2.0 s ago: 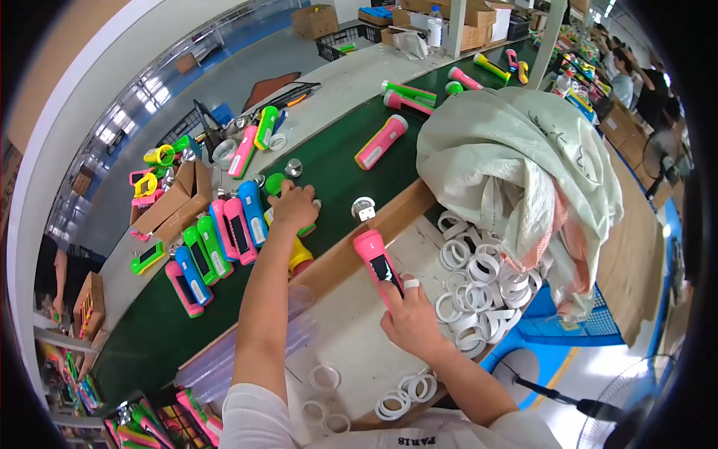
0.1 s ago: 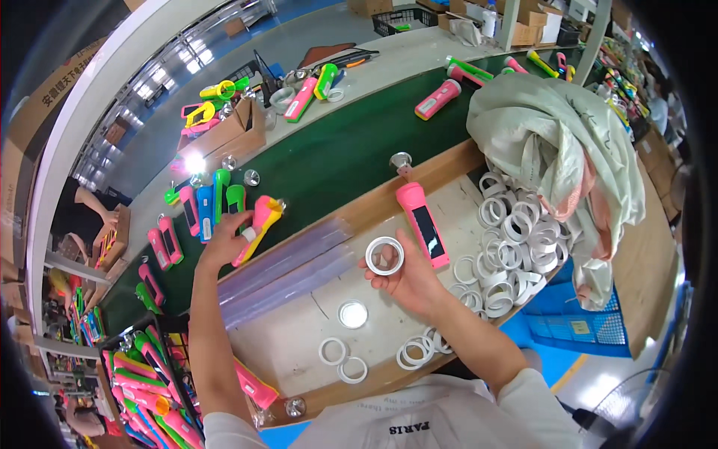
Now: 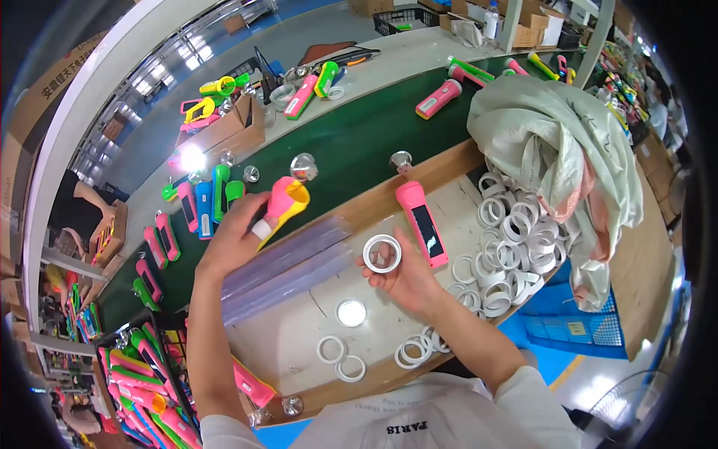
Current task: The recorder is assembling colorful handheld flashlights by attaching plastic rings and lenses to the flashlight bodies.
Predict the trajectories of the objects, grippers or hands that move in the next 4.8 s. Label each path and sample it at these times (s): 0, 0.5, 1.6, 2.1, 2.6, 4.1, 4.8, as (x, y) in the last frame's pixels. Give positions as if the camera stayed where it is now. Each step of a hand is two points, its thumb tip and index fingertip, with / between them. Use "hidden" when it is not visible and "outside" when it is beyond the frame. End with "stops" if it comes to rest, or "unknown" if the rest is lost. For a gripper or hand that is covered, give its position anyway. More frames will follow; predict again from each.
pink and yellow flashlight: (277, 210) (330, 256) (373, 319) (380, 357) (373, 330) (391, 104) (391, 104)
green and pink flashlight: (234, 195) (234, 195) (234, 195) (234, 195) (234, 195) (234, 195) (265, 186)
white plastic ring: (381, 254) (383, 253) (398, 287) (385, 319) (383, 297) (364, 97) (364, 97)
white plastic ring: hidden hidden hidden hidden hidden (459, 271) (373, 277)
clear round lens: (351, 312) (351, 312) (351, 312) (351, 312) (351, 312) (352, 310) (373, 277)
left hand: (276, 224)/(273, 197) (332, 275)/(324, 246) (377, 365)/(372, 299) (403, 385)/(383, 340) (385, 348)/(359, 325) (349, 327)/(355, 295) (270, 198)/(257, 183)
right hand: (401, 228)/(386, 258) (406, 225)/(373, 238) (396, 263)/(374, 268) (395, 325)/(385, 306) (383, 300)/(376, 283) (423, 296)/(431, 277) (392, 250)/(372, 273)

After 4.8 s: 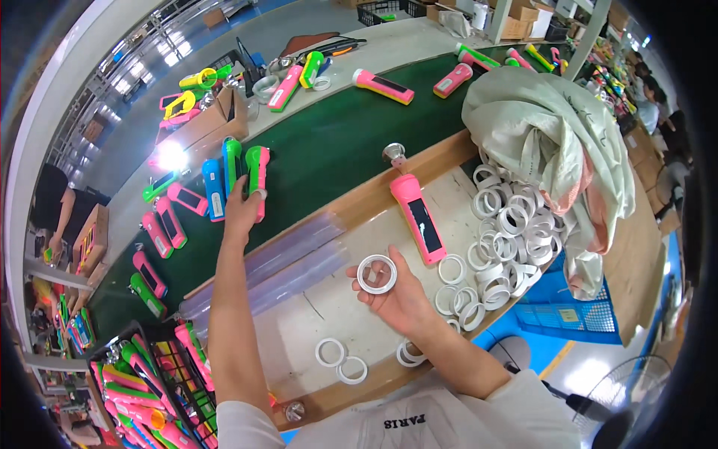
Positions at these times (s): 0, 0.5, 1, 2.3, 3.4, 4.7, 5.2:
green and pink flashlight: (257, 180) (351, 316) (374, 360) (400, 406) (428, 380) (373, 261) (437, 314)
white plastic ring: (377, 274) (408, 274) (417, 302) hidden (466, 352) (404, 208) (472, 279)
clear round lens: (377, 274) (393, 264) (391, 279) hidden hidden hidden (431, 269)
left hand: (262, 192)/(248, 177) (318, 348)/(319, 287) (332, 381)/(347, 341) (354, 394)/(366, 360) (362, 370)/(392, 347) (326, 263)/(363, 259) (401, 362)/(399, 309)
right hand: (395, 245)/(376, 270) (416, 241)/(384, 242) (404, 257)/(378, 253) (419, 386)/(393, 367) (428, 304)/(401, 279) (430, 278)/(436, 256) (435, 287)/(416, 244)

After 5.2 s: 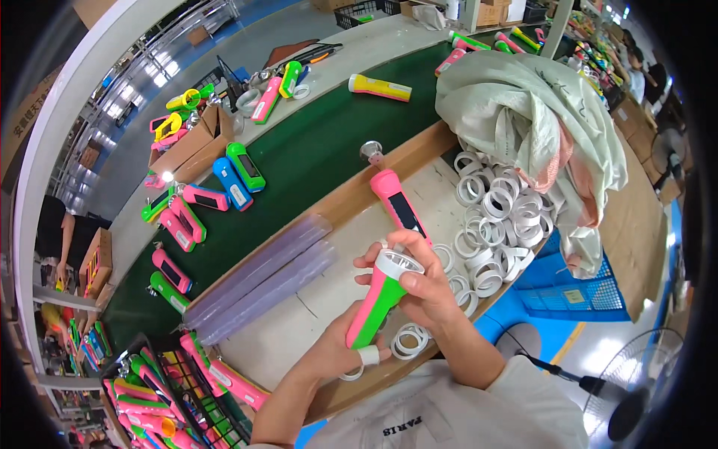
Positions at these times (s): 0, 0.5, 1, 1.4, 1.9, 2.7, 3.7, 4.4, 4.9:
green and pink flashlight: (377, 301) (377, 312) (309, 164) (341, 149) stops
blue and green flashlight: (246, 167) (246, 167) (246, 167) (246, 167) (246, 167) (236, 235) (316, 386) (357, 321) (353, 330)
white plastic ring: (398, 264) (391, 273) (315, 133) (339, 120) stops
white plastic ring: hidden hidden (437, 256) (369, 248) (337, 221) (342, 238) (368, 391) (366, 322) (365, 286)
left hand: (388, 356)/(383, 304) (392, 355)/(387, 316) (332, 229)/(331, 213) (304, 238)/(318, 224) (296, 173)/(285, 154) (203, 275)/(207, 254) (282, 384)/(315, 348) (346, 355)/(358, 324) (325, 348)/(348, 321)
right hand: (404, 278)/(385, 238) (389, 281)/(393, 264) (430, 270)/(441, 259) (376, 273)/(375, 256) (352, 260)/(356, 210) (346, 259)/(353, 208) (367, 382)/(339, 340) (374, 260)/(364, 284) (387, 274)/(364, 253)

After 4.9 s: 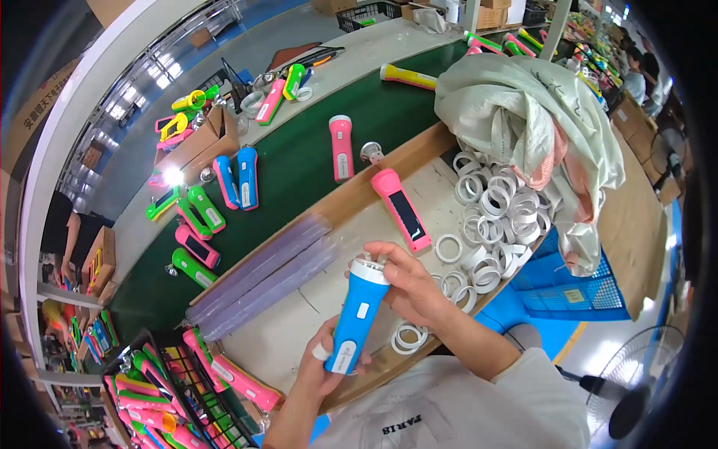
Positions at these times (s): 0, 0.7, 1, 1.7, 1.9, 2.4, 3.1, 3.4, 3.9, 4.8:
blue and green flashlight: (357, 317) (362, 341) (366, 327) (322, 247) (291, 165) (359, 124) stops
blue and pink flashlight: (247, 177) (247, 177) (247, 177) (247, 177) (247, 177) (247, 177) (247, 177) (269, 154) (302, 229) (338, 293)
white plastic ring: (369, 271) (379, 301) (377, 290) (325, 196) (291, 134) (365, 96) stops
white plastic ring: hidden hidden hidden (449, 246) (444, 245) (387, 232) (384, 230) (379, 231) (387, 226) (387, 248)
left hand: (328, 338)/(351, 314) (376, 345)/(362, 321) (386, 346)/(368, 322) (301, 245)/(326, 247) (299, 181)/(278, 171) (351, 257)/(355, 238) (355, 216)/(361, 206) (281, 188)/(264, 164) (270, 289)/(275, 238) (304, 358)/(324, 313)
right hand: (390, 266)/(367, 247) (383, 288)/(394, 278) (395, 276)/(382, 260) (442, 255)/(456, 243) (438, 259)/(449, 250) (384, 248)/(391, 220) (403, 211)/(389, 223) (398, 211)/(385, 230) (404, 210)/(380, 216) (395, 235)/(375, 228)

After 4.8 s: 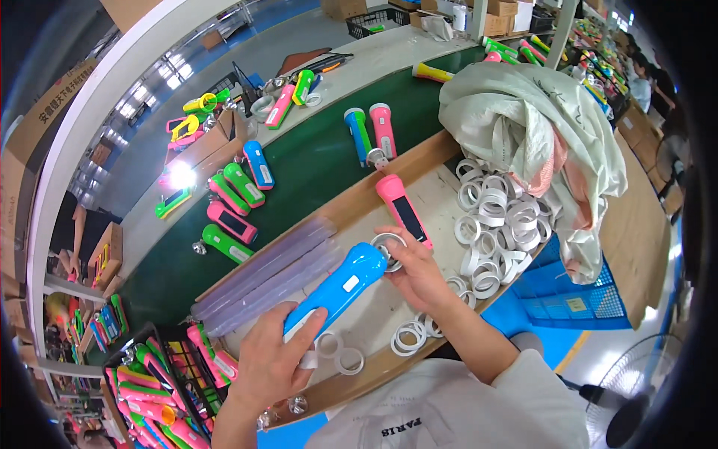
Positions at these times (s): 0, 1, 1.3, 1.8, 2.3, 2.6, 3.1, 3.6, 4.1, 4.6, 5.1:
blue and pink flashlight: (337, 292) (359, 296) (352, 296) (377, 347) (370, 306) (331, 241) (396, 271) (389, 331) (376, 290) (368, 137) (368, 137)
white plastic ring: (387, 251) (387, 266) (371, 253) (377, 306) (386, 261) (346, 195) (408, 222) (395, 281) (388, 247) (339, 131) (339, 131)
white plastic ring: hidden hidden hidden hidden hidden hidden hidden hidden hidden (470, 230) (360, 229)
left hand: (304, 356)/(324, 312) (348, 333)/(343, 297) (314, 314)/(356, 320) (387, 387)/(406, 369) (369, 326)/(373, 313) (316, 249)/(331, 256) (386, 308)/(396, 278) (389, 379)/(422, 345) (392, 329)/(386, 303) (333, 233)/(333, 225) (334, 217)/(327, 209)
right hand: (395, 239)/(376, 232) (389, 250)/(369, 269) (399, 246)/(372, 242) (419, 310)/(398, 297) (406, 256)/(401, 243) (452, 244)/(462, 229) (422, 234)/(400, 214) (431, 286)/(413, 278) (394, 259)/(396, 236) (471, 249)/(478, 241) (357, 250)/(361, 239)

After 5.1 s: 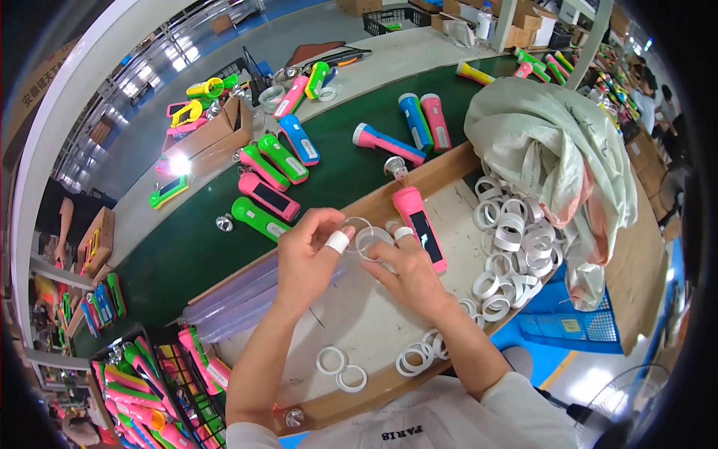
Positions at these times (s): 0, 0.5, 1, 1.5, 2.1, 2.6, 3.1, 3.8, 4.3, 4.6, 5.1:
blue and pink flashlight: (297, 140) (294, 131) (286, 164) (245, 229) (302, 312) (347, 390) (368, 316) (395, 354) (390, 361) (391, 328) (344, 245)
white plastic ring: (375, 244) (376, 234) (374, 240) (360, 249) (364, 271) (421, 373) (412, 343) (402, 306) (410, 321) (406, 287) (367, 196)
clear round lens: (356, 233) (376, 234) (374, 240) (360, 249) (364, 271) hidden hidden (403, 300) (412, 318) hidden hidden
left hand: (350, 230)/(342, 220) (319, 152)/(308, 134) (292, 199)/(283, 178) (234, 273)/(225, 244) (276, 344)/(276, 313) (319, 407)/(335, 366) (346, 348)/(361, 321) (401, 393)/(400, 368) (390, 373)/(374, 348) (398, 365)/(379, 337) (307, 254)/(338, 257)
right hand: (370, 265)/(376, 255) (373, 258)/(385, 209) (372, 261)/(381, 216) (358, 272)/(368, 222) (358, 296)/(359, 247) (386, 394)/(374, 355) (391, 263)/(376, 280) (414, 311)/(392, 291) (414, 335)/(416, 322) (418, 274)/(407, 277) (496, 242)/(501, 229)

